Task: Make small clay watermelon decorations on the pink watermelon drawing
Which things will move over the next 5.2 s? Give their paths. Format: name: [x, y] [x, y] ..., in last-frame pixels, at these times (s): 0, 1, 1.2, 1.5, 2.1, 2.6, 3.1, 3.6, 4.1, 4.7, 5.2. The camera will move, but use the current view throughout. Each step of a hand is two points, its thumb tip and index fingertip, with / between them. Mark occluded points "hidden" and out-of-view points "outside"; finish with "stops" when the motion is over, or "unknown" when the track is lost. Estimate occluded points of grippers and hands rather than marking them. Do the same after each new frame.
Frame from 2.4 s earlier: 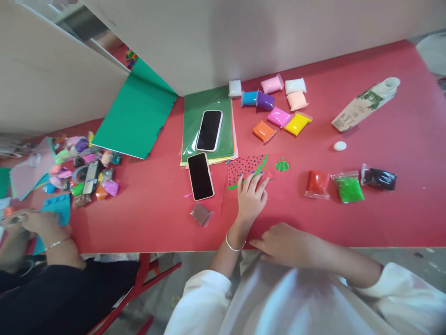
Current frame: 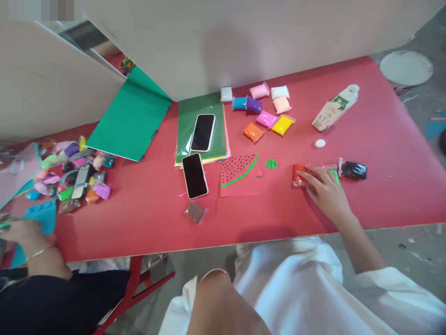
bag of red clay: [300, 174] [280, 176] [280, 176] [282, 179] [276, 187] [274, 196] [276, 210] [281, 216] [286, 218] [271, 206] [272, 198]
left hand: [274, 279]/[282, 262] [273, 169]/[276, 170] [272, 170]/[275, 168] [276, 187]/[285, 177] [268, 195]/[275, 184] [269, 206]/[270, 192] [271, 216]/[275, 211] [275, 224]/[277, 222] [281, 228]/[290, 219] [264, 211]/[264, 211] [261, 201]/[264, 200]
right hand: [310, 185]/[300, 174] [288, 173]/[281, 172] [284, 176]/[277, 171] [284, 178]/[280, 177] [280, 185]/[281, 187] [274, 196]/[273, 195] [281, 208]/[278, 208] [286, 219]/[278, 213] [294, 221]/[279, 209] [274, 205]/[272, 203] [277, 193]/[276, 192]

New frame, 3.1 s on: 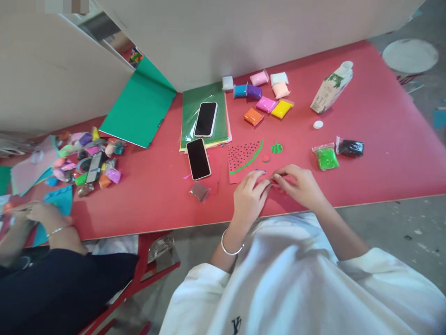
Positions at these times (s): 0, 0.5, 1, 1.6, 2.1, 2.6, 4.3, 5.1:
bag of red clay: [272, 181] [276, 184] [280, 185] [267, 176] [268, 170] [271, 175] [301, 110] [301, 110]
bag of black clay: [351, 148] [351, 148] [351, 148] [351, 148] [351, 148] [351, 148] [352, 144] [279, 167]
left hand: [268, 186]/[271, 182] [270, 191]/[273, 191] [275, 193]/[284, 185] [260, 179]/[260, 180] [258, 172]/[260, 172] [264, 173]/[266, 174] [295, 287]/[285, 292] [270, 176]/[270, 175]
right hand: [276, 177]/[274, 180] [281, 186]/[275, 184] [288, 186]/[274, 179] [269, 174]/[268, 173] [272, 164]/[272, 165] [276, 170]/[273, 170] [344, 151]/[351, 135] [290, 172]/[276, 161]

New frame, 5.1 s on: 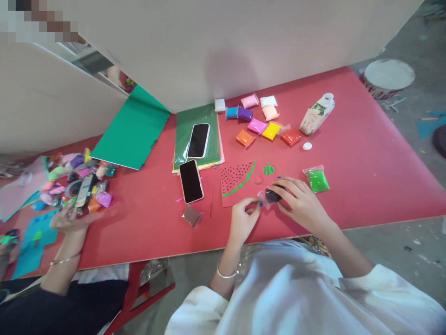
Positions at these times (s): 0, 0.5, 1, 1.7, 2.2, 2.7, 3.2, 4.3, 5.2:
bag of black clay: [272, 195] [270, 193] [265, 204] [268, 201] [279, 198] stops
left hand: [263, 204]/[263, 201] [265, 205]/[265, 207] [268, 210]/[267, 217] [262, 206]/[258, 214] [267, 207]/[270, 203] [271, 208]/[273, 205] [270, 206]/[272, 205] [264, 203]/[268, 201] [262, 205]/[269, 198]
right hand: [283, 199]/[268, 190] [272, 211]/[273, 198] [270, 216]/[276, 220] [265, 220]/[267, 199] [273, 206]/[271, 195] [274, 204]/[271, 194] [275, 204]/[273, 194] [276, 202]/[273, 191] [275, 202]/[273, 190]

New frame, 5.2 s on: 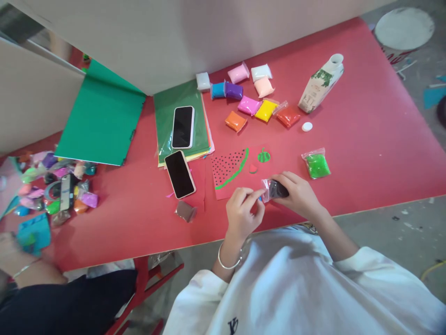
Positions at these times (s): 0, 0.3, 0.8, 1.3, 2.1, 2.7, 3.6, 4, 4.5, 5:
bag of black clay: [277, 189] [276, 191] [274, 192] [274, 192] [290, 174] [285, 164] stops
left hand: [256, 200]/[264, 192] [260, 204]/[269, 196] [263, 199]/[264, 197] [260, 199]/[264, 197] [246, 190]/[249, 190] [252, 191]/[254, 185] [256, 194]/[259, 188] [256, 195]/[259, 192] [246, 173]/[249, 169] [246, 176]/[250, 168]
right hand: [271, 194]/[269, 180] [269, 194]/[269, 182] [268, 194]/[267, 182] [269, 194]/[266, 183] [284, 180]/[285, 164] [272, 187]/[271, 182] [262, 190]/[262, 191] [262, 191]/[263, 192] [273, 177]/[272, 178] [273, 176]/[271, 176]

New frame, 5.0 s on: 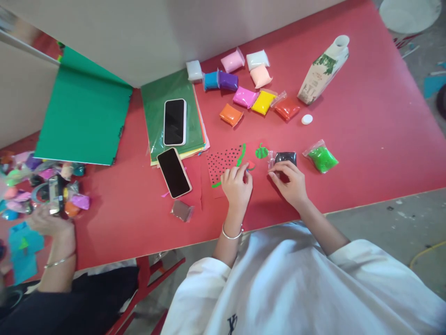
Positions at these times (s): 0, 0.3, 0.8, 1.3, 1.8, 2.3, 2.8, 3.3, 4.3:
left hand: [244, 173]/[247, 165] [238, 178]/[242, 170] [232, 177]/[237, 168] [230, 177]/[234, 168] [230, 176]/[236, 168] [232, 176]/[237, 167] [233, 175]/[239, 167] [240, 176]/[245, 168] [245, 176]/[249, 171]
right hand: [272, 173]/[270, 172] [261, 170]/[257, 169] [258, 184]/[254, 182] [263, 204]/[252, 196] [266, 192]/[255, 181] [262, 176]/[254, 165] [263, 175]/[255, 166] [263, 172]/[257, 167] [255, 172]/[255, 171]

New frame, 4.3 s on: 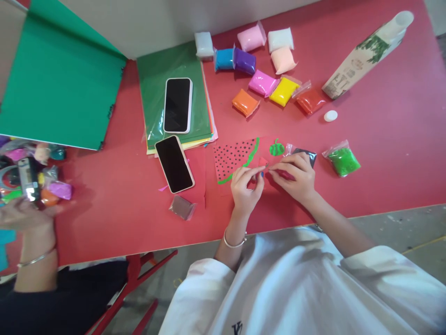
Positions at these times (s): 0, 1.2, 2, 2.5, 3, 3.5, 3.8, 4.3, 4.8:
left hand: [259, 174]/[265, 169] [271, 185]/[276, 182] [272, 182]/[274, 180] [271, 180]/[273, 179] [265, 179]/[267, 178] [265, 177]/[269, 175] [266, 176]/[269, 175] [263, 167]/[263, 165] [265, 167]/[265, 165]
right hand: [272, 170]/[272, 169] [281, 179]/[279, 181] [280, 179]/[278, 180] [277, 179]/[277, 178] [281, 177]/[282, 177] [284, 174]/[282, 174] [284, 176]/[282, 174] [286, 173]/[284, 173] [287, 172]/[284, 172]

